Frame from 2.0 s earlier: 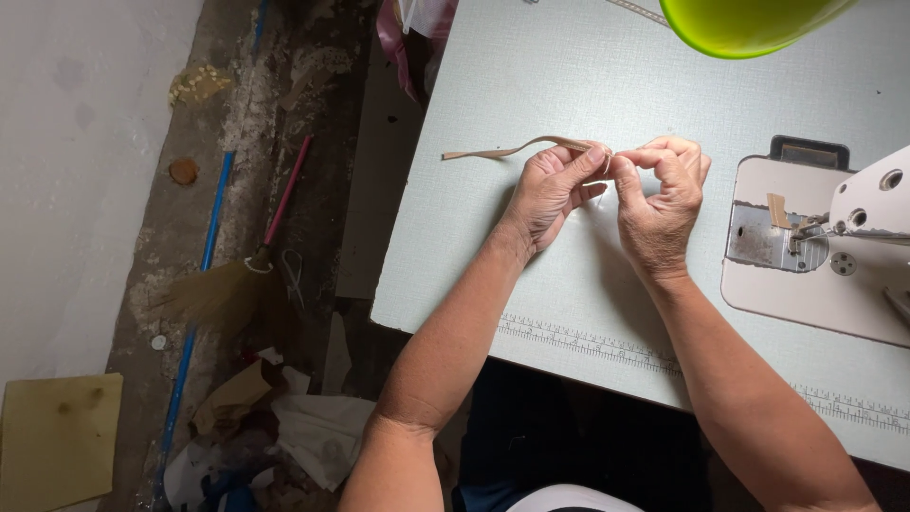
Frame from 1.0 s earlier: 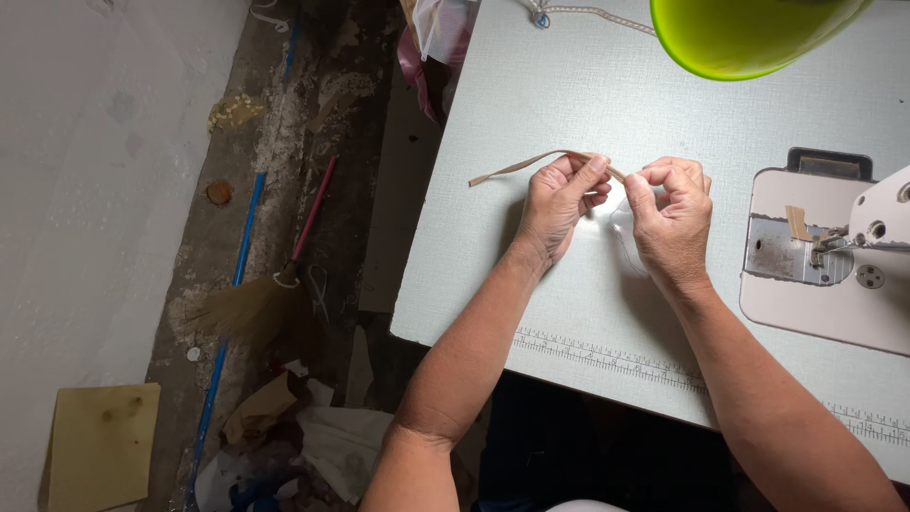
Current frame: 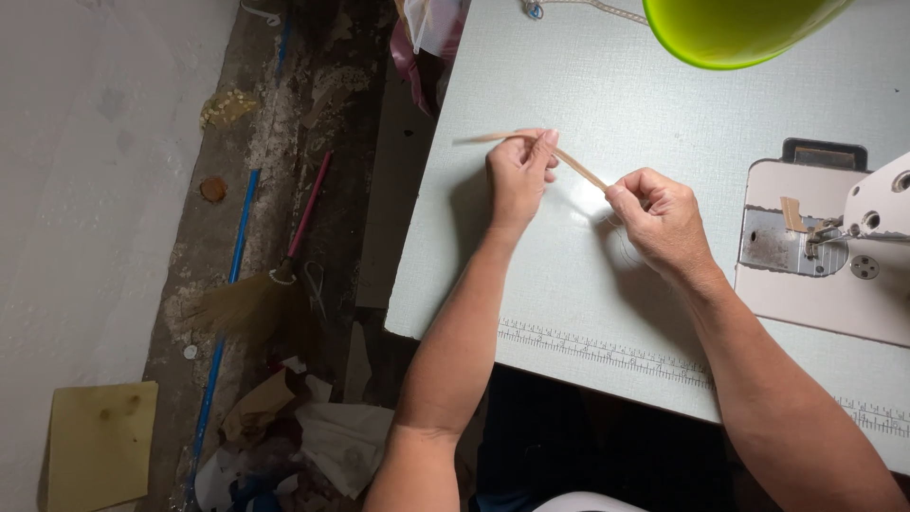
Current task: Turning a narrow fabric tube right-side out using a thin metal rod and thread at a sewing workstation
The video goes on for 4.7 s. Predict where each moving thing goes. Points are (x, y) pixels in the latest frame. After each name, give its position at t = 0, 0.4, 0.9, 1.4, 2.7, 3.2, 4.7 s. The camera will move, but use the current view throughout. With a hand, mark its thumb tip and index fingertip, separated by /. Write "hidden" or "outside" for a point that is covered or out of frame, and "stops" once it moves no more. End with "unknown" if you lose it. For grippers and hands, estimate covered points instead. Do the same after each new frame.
narrow tan fabric tube: (537, 138) (550, 142) (557, 142) (559, 139) (575, 141) (580, 145) (592, 153)
left hand: (553, 127)/(554, 136) (604, 164)/(600, 177) (609, 168)/(601, 186) (603, 156)/(597, 171) (607, 166)/(601, 176) (603, 157)/(601, 169) (603, 159)/(600, 167)
right hand: (613, 191)/(612, 201) (616, 183)/(613, 193) (623, 180)/(618, 190) (619, 174)/(613, 185) stops

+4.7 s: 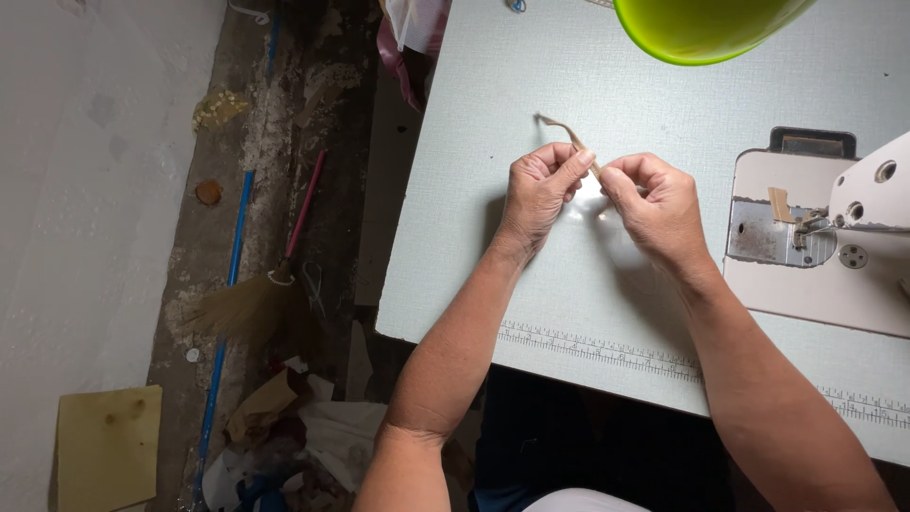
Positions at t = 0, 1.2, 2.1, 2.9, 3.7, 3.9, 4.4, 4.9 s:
narrow tan fabric tube: (580, 146) (593, 163) (596, 163) (597, 170) (598, 170) (601, 174) (606, 184) (608, 197)

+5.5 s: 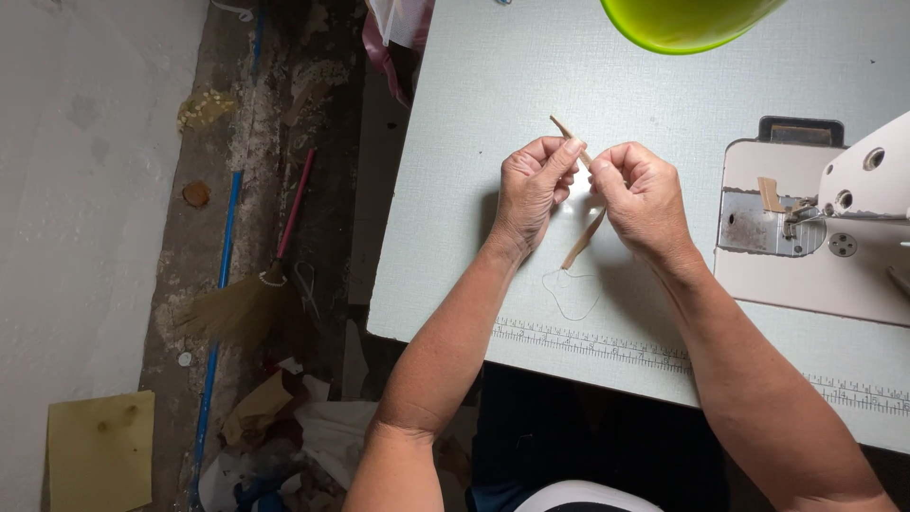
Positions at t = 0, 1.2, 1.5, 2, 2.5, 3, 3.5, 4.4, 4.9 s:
narrow tan fabric tube: (600, 188) (595, 215) (597, 215) (600, 208) (599, 209) (586, 238) (579, 207) (678, 321) (651, 319)
thin metal rod with thread: hidden hidden hidden hidden (577, 139) (609, 160) hidden hidden hidden
left hand: (577, 142)/(581, 150) (585, 151)/(585, 157) (582, 144)/(585, 153) (585, 144)/(586, 155) (591, 149)/(589, 156) (605, 181)/(601, 187) (568, 206)/(576, 206) (595, 264)/(603, 270) (625, 254)/(630, 240)
right hand: (597, 162)/(592, 170) (595, 160)/(592, 168) (595, 157)/(594, 166) (595, 153)/(592, 162) (598, 166)/(592, 167) (625, 136)/(621, 144) (793, 179)/(789, 192) (673, 279)/(651, 290) (658, 331)/(637, 342)

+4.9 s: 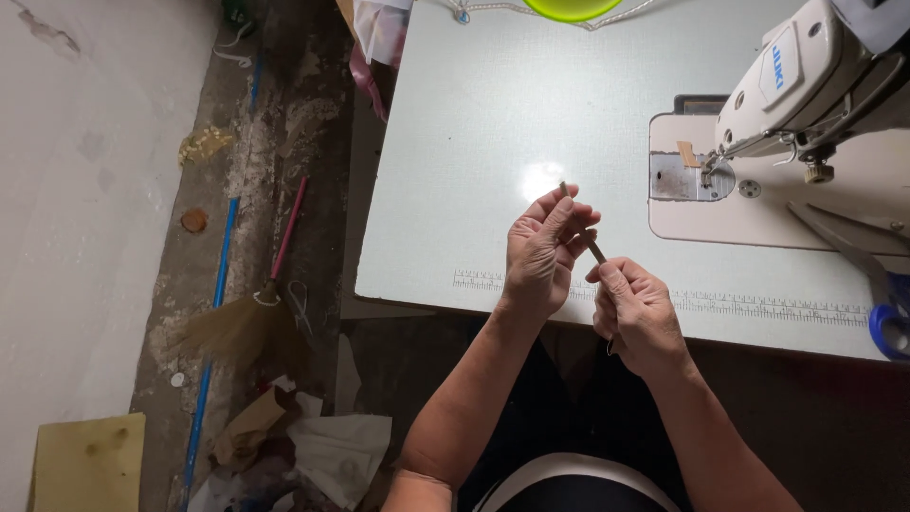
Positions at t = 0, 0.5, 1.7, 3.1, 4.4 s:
narrow tan fabric tube: (597, 255) (576, 256) (606, 295) (607, 314) (617, 298)
left hand: (569, 199)/(574, 191) (521, 188)/(532, 192) (602, 272)/(605, 270) (596, 273)/(595, 268) (611, 292)/(611, 285)
right hand: (605, 266)/(589, 279) (681, 338)/(661, 354) (608, 294)/(596, 301) (606, 293)/(594, 297) (618, 303)/(610, 305)

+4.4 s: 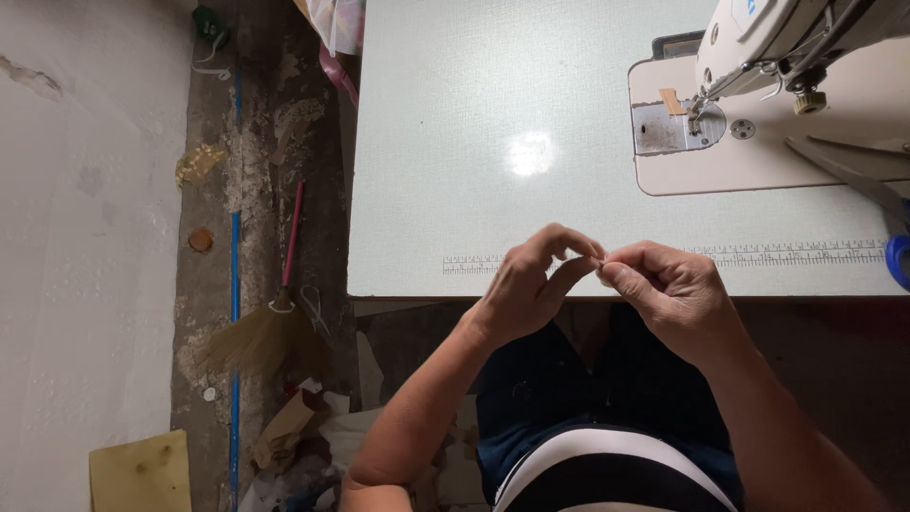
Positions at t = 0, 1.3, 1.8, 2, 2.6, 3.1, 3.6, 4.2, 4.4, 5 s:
narrow tan fabric tube: (603, 267) (593, 280) (603, 305) (599, 301) (596, 258) (567, 264) (636, 296) (642, 322) (642, 319) (630, 297)
left hand: (594, 263)/(594, 255) (574, 255)/(586, 253) (610, 264)/(609, 256) (604, 264)/(603, 260) (594, 259)/(595, 262) (501, 216)/(508, 216) (633, 295)/(630, 296) (605, 490)/(674, 481) outside/(627, 509) (615, 282)/(614, 285)
right hand: (606, 272)/(599, 276) (636, 299)/(620, 281) (621, 274)/(609, 293) (619, 277)/(606, 295) (605, 269)/(592, 271) (692, 305)/(671, 295) (628, 300)/(624, 282) (661, 317)/(656, 305) (665, 312)/(658, 305) (636, 317)/(630, 311)

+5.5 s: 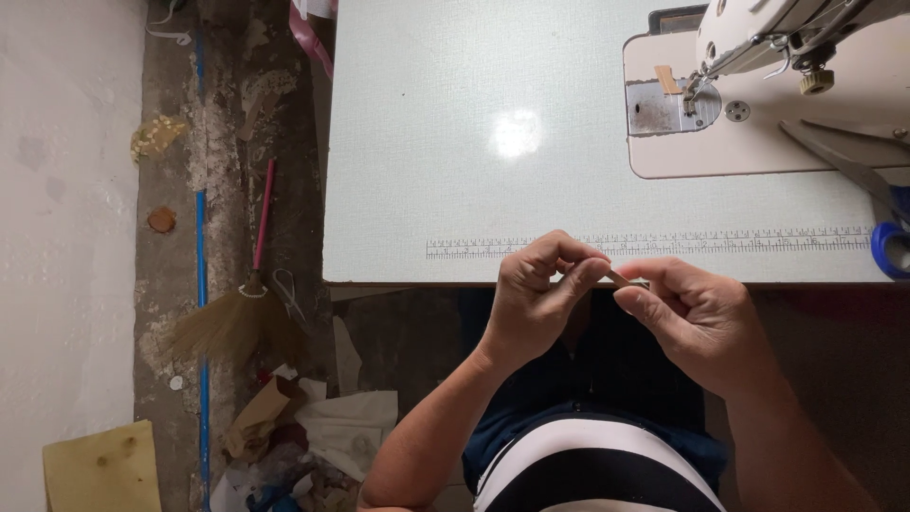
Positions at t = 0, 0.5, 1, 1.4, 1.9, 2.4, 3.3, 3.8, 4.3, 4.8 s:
narrow tan fabric tube: (620, 280) (605, 308) (600, 272) (586, 279) (570, 272) (591, 264) (571, 264) (593, 264) (589, 286) (543, 261)
thin metal rod with thread: hidden hidden hidden (654, 319) (655, 355) hidden hidden hidden hidden (633, 347)
left hand: (603, 265)/(602, 269) (605, 273)/(594, 289) (578, 269)/(585, 242) (534, 229)/(546, 239) (489, 208)/(497, 212) (580, 248)/(595, 252) (485, 206)/(491, 208) (571, 241)/(588, 249) (572, 239)/(580, 241) (461, 198)/(472, 201)
right hand: (623, 295)/(615, 280) (617, 289)/(606, 288) (609, 281)/(603, 278) (669, 274)/(649, 262) (666, 310)/(644, 302) (596, 265)/(586, 264) (694, 298)/(673, 284) (616, 284)/(611, 254) (596, 263)/(581, 265) (662, 311)/(640, 296)

